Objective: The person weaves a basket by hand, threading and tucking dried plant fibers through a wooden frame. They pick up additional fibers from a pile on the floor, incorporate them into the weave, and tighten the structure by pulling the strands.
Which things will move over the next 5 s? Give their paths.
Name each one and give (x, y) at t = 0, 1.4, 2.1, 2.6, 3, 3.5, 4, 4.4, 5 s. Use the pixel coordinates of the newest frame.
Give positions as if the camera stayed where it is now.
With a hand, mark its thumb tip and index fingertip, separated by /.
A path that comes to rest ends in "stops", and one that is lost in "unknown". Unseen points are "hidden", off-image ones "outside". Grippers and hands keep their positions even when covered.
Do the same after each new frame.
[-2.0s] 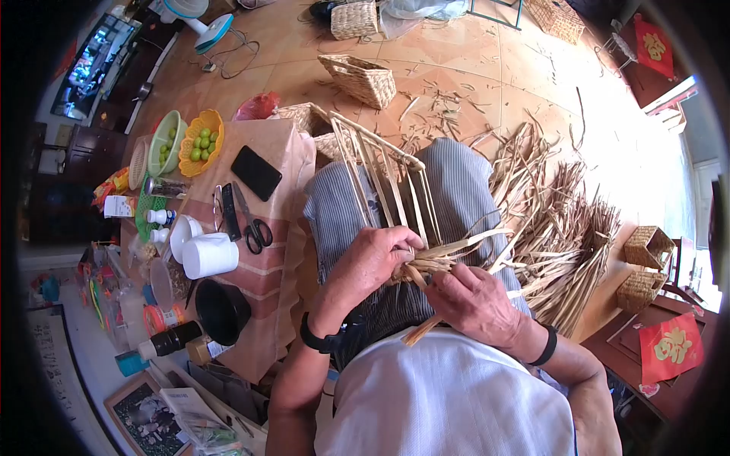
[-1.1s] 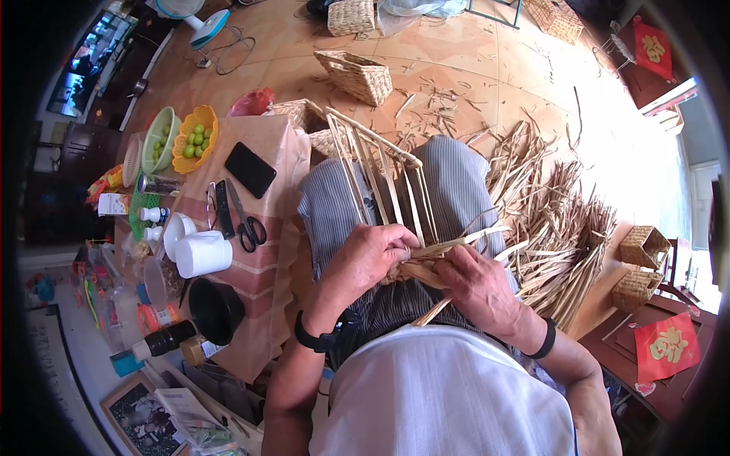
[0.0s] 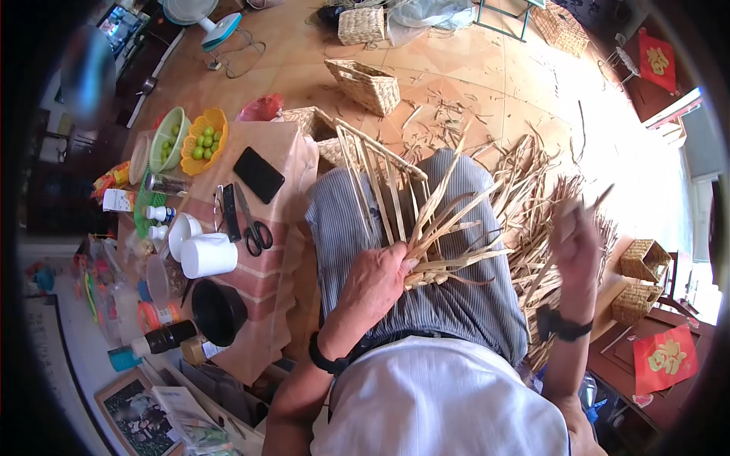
left hand: (414, 260)/(402, 259) (420, 268)/(420, 259) (421, 272)/(420, 258) (421, 279)/(421, 266) (411, 272)/(408, 258) (396, 259)/(401, 234) (409, 252)/(422, 238) (411, 253)/(422, 241) (412, 267)/(425, 254)
right hand: (580, 212)/(563, 211) (421, 238)/(412, 223) (455, 247)/(463, 224) (445, 280)/(453, 280) (544, 207)/(530, 202) (576, 225)/(582, 246) (454, 276)/(454, 255) (451, 307)/(449, 284) (435, 319)/(439, 290)

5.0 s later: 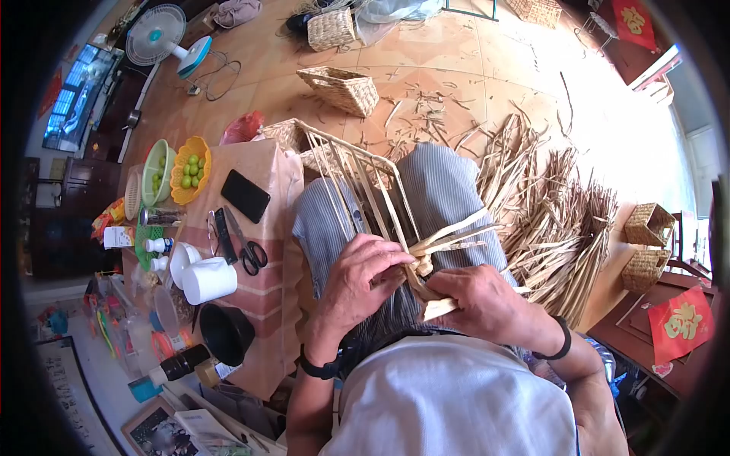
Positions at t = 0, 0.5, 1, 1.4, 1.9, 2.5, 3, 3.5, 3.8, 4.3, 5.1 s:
partly woven basket frame: (368, 205) (366, 208) (363, 204) (363, 204) (369, 203) (364, 200) (363, 200) (365, 193) (363, 195) (350, 204) (340, 208)
left hand: (399, 271)/(409, 256) (395, 275)/(397, 266) (397, 268)/(400, 255) (406, 265)/(398, 250) (409, 259)/(399, 252) (409, 258)/(402, 248) (415, 255)/(403, 255) (416, 254)/(410, 257) (415, 259)/(408, 259) (392, 263)/(386, 260) (367, 270)/(361, 280)
right hand: (425, 321)/(427, 291) (438, 262)/(434, 252) (420, 275)/(430, 262) (471, 248)/(485, 241) (439, 264)/(440, 250) (414, 226)/(413, 214) (398, 215)/(400, 206) (405, 224)/(409, 213) (405, 235)/(394, 211) (395, 244)/(372, 205) (393, 239)/(389, 228)

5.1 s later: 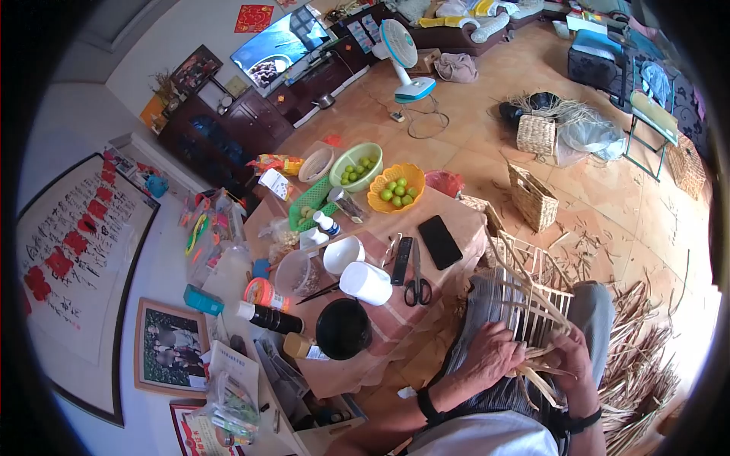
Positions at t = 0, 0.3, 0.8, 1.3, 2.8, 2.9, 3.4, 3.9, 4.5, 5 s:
partly woven basket frame: (532, 299) (535, 298) (558, 284) (558, 295) (560, 298) (558, 298) (556, 296) (555, 298) (558, 295) (556, 292)
left hand: (521, 351)/(510, 355) (521, 353)/(510, 356) (517, 338)/(514, 335) (515, 329)/(514, 310) (508, 334)/(516, 330) (503, 337)/(515, 330) (497, 356)/(508, 340) (502, 342)/(508, 333) (501, 341)/(503, 336) (510, 339)/(516, 318)
right hand: (555, 337)/(553, 328) (538, 338)/(537, 342) (551, 323)/(546, 333) (541, 328)/(538, 331) (516, 390)/(523, 359) (507, 380)/(508, 358) (517, 343)/(497, 347) (536, 348)/(539, 339) (502, 340)/(508, 328) (533, 304)/(533, 315)

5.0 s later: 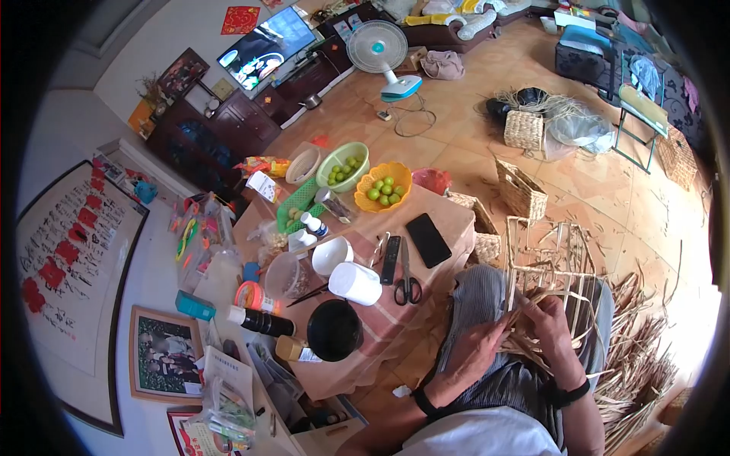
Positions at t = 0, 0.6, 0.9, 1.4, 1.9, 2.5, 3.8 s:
partly woven basket frame: (547, 287) (549, 288) (550, 287) (548, 288) (546, 287) (542, 292) (529, 289)
left hand: (502, 335)/(507, 314) (508, 327)/(503, 328) (505, 327)/(504, 325) (511, 334)/(509, 329) (507, 335)/(508, 331) (500, 366)/(507, 335) (486, 324)/(489, 322)
right hand: (525, 300)/(524, 311) (521, 305)/(519, 300) (516, 321)/(516, 311) (527, 332)/(537, 321) (510, 356)/(518, 354) (572, 332)/(563, 335) (631, 350)/(630, 350)

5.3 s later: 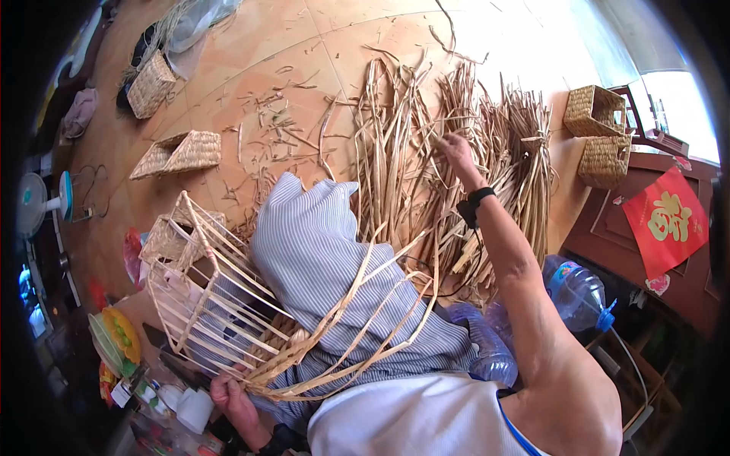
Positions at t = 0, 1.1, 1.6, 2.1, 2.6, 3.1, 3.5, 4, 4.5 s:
bunch of fiber scraps: hidden hidden hidden (412, 197) (397, 165) (482, 138) hidden hidden hidden
right hand: (434, 138)/(434, 140) (434, 201)/(430, 193) (423, 229)/(426, 223) (390, 209)/(390, 212) (358, 189)/(364, 193) (508, 128)/(502, 125) (479, 169)/(472, 170) (433, 298)/(427, 290) (457, 196)/(451, 185)

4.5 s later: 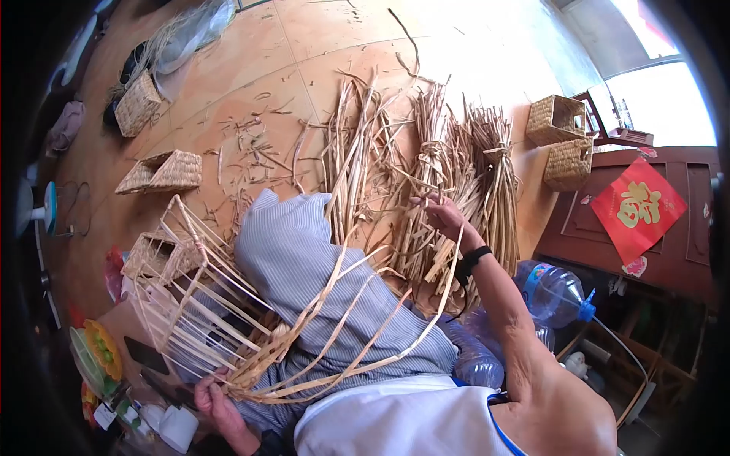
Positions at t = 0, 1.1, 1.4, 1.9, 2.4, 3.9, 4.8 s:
partly woven basket frame: (203, 296) (203, 300) (208, 309) (198, 352) (186, 352) stops
long dried fiber strip: (424, 188) (476, 200) (322, 324) (243, 399) (243, 391) (229, 398) (256, 377)
left hand: (213, 385)/(211, 377) (212, 385)/(210, 374) (211, 388)/(202, 379) (219, 412)/(217, 405) (221, 408)/(209, 395) (172, 416)/(175, 411) (197, 412)/(195, 407)
right hand: (424, 204)/(417, 196) (521, 139)/(498, 143) (316, 332)/(310, 324) (253, 405)/(244, 394) (272, 386)/(220, 398) (366, 349)/(345, 343) (399, 243)/(383, 216)

